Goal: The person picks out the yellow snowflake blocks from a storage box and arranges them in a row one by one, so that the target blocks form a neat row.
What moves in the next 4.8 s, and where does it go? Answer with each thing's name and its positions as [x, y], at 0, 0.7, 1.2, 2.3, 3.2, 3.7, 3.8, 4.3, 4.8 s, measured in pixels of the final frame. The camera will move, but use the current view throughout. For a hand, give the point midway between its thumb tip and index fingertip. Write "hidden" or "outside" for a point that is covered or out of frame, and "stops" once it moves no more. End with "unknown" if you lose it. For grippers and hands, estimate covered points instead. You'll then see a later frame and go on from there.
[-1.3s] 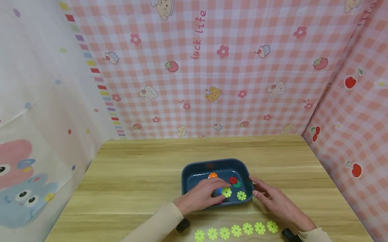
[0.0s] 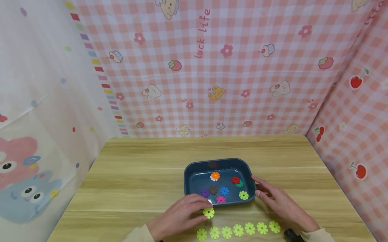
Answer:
yellow snowflake block: [209, 212] [197, 222] [191, 230] [188, 234] stops
left hand: [209, 209] [198, 217] [193, 225] [192, 219] [225, 187] [238, 181] [240, 181] [242, 185] [240, 187]

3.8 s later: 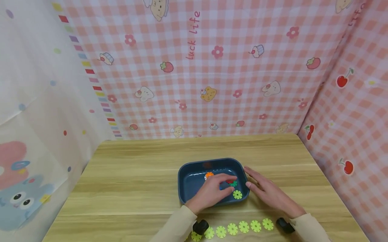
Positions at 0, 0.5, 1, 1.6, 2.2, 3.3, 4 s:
yellow snowflake block: [238, 194] [238, 194] [238, 194] [237, 195] [236, 195] [221, 182] [200, 188]
left hand: [233, 180] [235, 184] [234, 187] [236, 191] [236, 193] [221, 175] [200, 180]

